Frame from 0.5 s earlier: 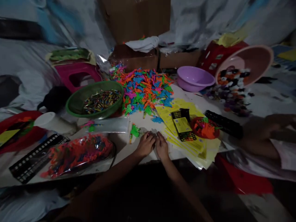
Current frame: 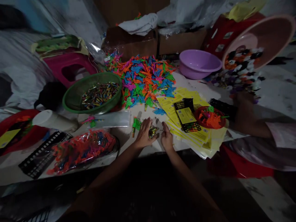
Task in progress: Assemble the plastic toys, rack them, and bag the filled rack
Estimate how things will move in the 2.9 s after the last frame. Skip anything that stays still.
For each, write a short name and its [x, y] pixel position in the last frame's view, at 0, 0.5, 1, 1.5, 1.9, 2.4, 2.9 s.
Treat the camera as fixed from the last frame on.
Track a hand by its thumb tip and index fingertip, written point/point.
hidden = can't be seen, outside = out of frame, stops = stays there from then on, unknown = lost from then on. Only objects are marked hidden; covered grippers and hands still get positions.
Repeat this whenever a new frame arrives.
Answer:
bunch of small multicolored sticks: [153, 132] [149, 133] [147, 134] [150, 133] [146, 133] [145, 132] [151, 134]
left hand: [155, 136]/[152, 119] [142, 130]/[143, 124] [143, 140]/[141, 137] [145, 137]/[146, 136] [142, 135]/[142, 136] [142, 135]/[145, 137] [148, 128]/[147, 126]
right hand: [163, 132]/[162, 122] [161, 131]/[159, 124] [151, 130]/[148, 127] [155, 129]/[152, 128] [156, 124]/[155, 121] [144, 141]/[144, 139] [156, 128]/[155, 128]

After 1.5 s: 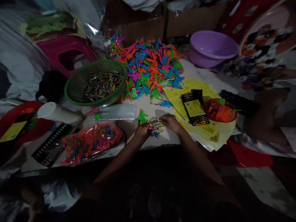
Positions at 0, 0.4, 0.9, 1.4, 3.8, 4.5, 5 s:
bunch of small multicolored sticks: [156, 126] [153, 127] [152, 125] [157, 127] [156, 131] [146, 136] [138, 140]
left hand: [151, 130]/[152, 129] [150, 129]/[149, 129] [150, 129]/[153, 130] [154, 121]/[153, 118] unknown
right hand: [161, 122]/[158, 121] [163, 117]/[162, 114] [152, 134]/[151, 132] [162, 121]/[161, 121] [160, 127]/[157, 126] [155, 131]/[151, 128] [154, 130]/[151, 125]

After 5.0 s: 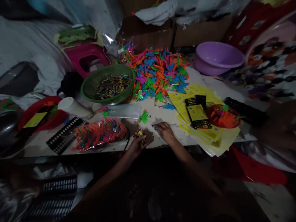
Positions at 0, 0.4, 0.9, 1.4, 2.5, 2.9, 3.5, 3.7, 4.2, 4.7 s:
bunch of small multicolored sticks: [140, 136] [146, 129] [150, 144] [146, 137] [150, 132] [149, 129] [145, 127] [142, 127] [144, 130] [145, 129]
green plastic toy: [144, 117] [144, 117] [144, 116] [178, 115] [179, 119] stops
green plastic toy: hidden hidden hidden hidden [148, 110] [141, 122] stops
left hand: [146, 136]/[145, 134] [151, 131]/[152, 128] [153, 153]/[154, 146] [151, 142]/[149, 133] [152, 134]/[151, 128] [150, 134]/[149, 126] [149, 131]/[146, 125] [148, 131]/[145, 127] [151, 134]/[148, 133] [152, 134]/[150, 129]
right hand: [157, 130]/[154, 125] [155, 127]/[152, 123] [148, 119]/[146, 115] [172, 114]/[172, 112] [149, 112]/[148, 104] [159, 122]/[158, 115] [156, 129]/[161, 124] [157, 132]/[159, 125] [163, 126]/[162, 128] [161, 123]/[161, 128]

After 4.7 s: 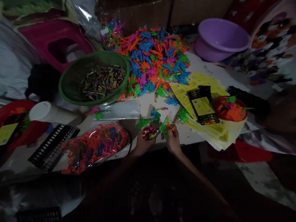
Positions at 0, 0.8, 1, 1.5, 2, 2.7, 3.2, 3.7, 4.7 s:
bunch of small multicolored sticks: [149, 133] [145, 130] [144, 133] [150, 136] [155, 140] [139, 134] [149, 135] [147, 134] [151, 139]
green plastic toy: [143, 123] [143, 123] [143, 123] [143, 123] [143, 123] [143, 126] [153, 126] [166, 129] [163, 131]
blue plastic toy: [155, 115] [153, 113] [161, 123] [170, 124] [168, 129] [174, 108] stops
green and orange plastic toy: [166, 128] [186, 110] stops
left hand: [158, 138]/[155, 131] [153, 133]/[150, 133] [154, 137]/[151, 136] [158, 140]/[153, 132] [158, 144]/[158, 131] [146, 134]/[141, 128] [159, 136]/[152, 133] [156, 138]/[151, 135] [161, 145]/[156, 136]
right hand: [168, 126]/[168, 130] [158, 117]/[160, 111] [162, 129]/[160, 122] [168, 124]/[166, 123] [165, 128]/[163, 130] [151, 129]/[146, 126] [159, 128]/[154, 130] [166, 129]/[169, 130] [165, 129]/[165, 132]

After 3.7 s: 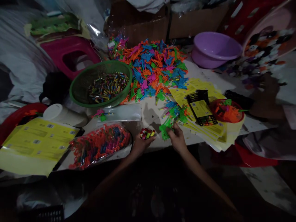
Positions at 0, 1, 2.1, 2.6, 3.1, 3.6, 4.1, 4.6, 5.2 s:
bunch of small multicolored sticks: [147, 134] [151, 138] [149, 137] [147, 136] [143, 136] [141, 133] [143, 135] [146, 138] [141, 137]
green plastic toy: [165, 129] [162, 132] [185, 122] stops
orange plastic toy: hidden hidden [159, 89] [154, 98] [156, 101] [155, 128] [157, 142] [160, 133] [180, 111]
blue plastic toy: hidden hidden hidden [146, 104] [149, 118] stops
left hand: [156, 137]/[151, 136] [161, 143]/[155, 136] [155, 137]/[153, 133] [153, 136]/[151, 131] [152, 135]/[149, 134] [149, 133]/[148, 132] [152, 136]/[151, 134] [156, 140]/[152, 139] [150, 136]/[147, 137]
right hand: [165, 128]/[168, 130] [164, 129]/[164, 132] [155, 98]/[155, 94] [147, 114]/[148, 106] [158, 108]/[160, 105] [162, 128]/[162, 125] [159, 141]/[156, 135] [159, 129]/[158, 132] [170, 111]/[175, 108]

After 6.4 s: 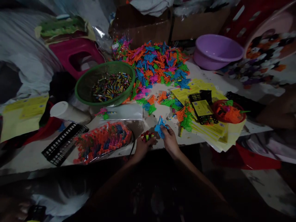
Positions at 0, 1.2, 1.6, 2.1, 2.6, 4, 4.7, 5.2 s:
bunch of small multicolored sticks: [148, 136] [145, 136] [141, 137] [142, 134] [147, 133] [146, 132] [148, 133] [145, 134]
blue plastic toy: [160, 128] [166, 117] [168, 111] stops
green plastic toy: [151, 109] [151, 109] [150, 117] [153, 123] [159, 124] [180, 111] stops
orange plastic toy: [151, 100] [151, 100] [151, 100] [151, 100] [151, 100] [157, 116] [159, 124] [172, 112]
left hand: [156, 137]/[153, 134] [154, 137]/[152, 135] [150, 135]/[148, 134] [150, 134]/[148, 135] [153, 134]/[155, 136] stops
right hand: [163, 126]/[161, 129] [168, 116]/[169, 117] [150, 124]/[149, 118] [151, 128]/[153, 125] [156, 127]/[154, 130] [159, 118]/[159, 123] [161, 130]/[159, 133] [173, 117]/[174, 118]

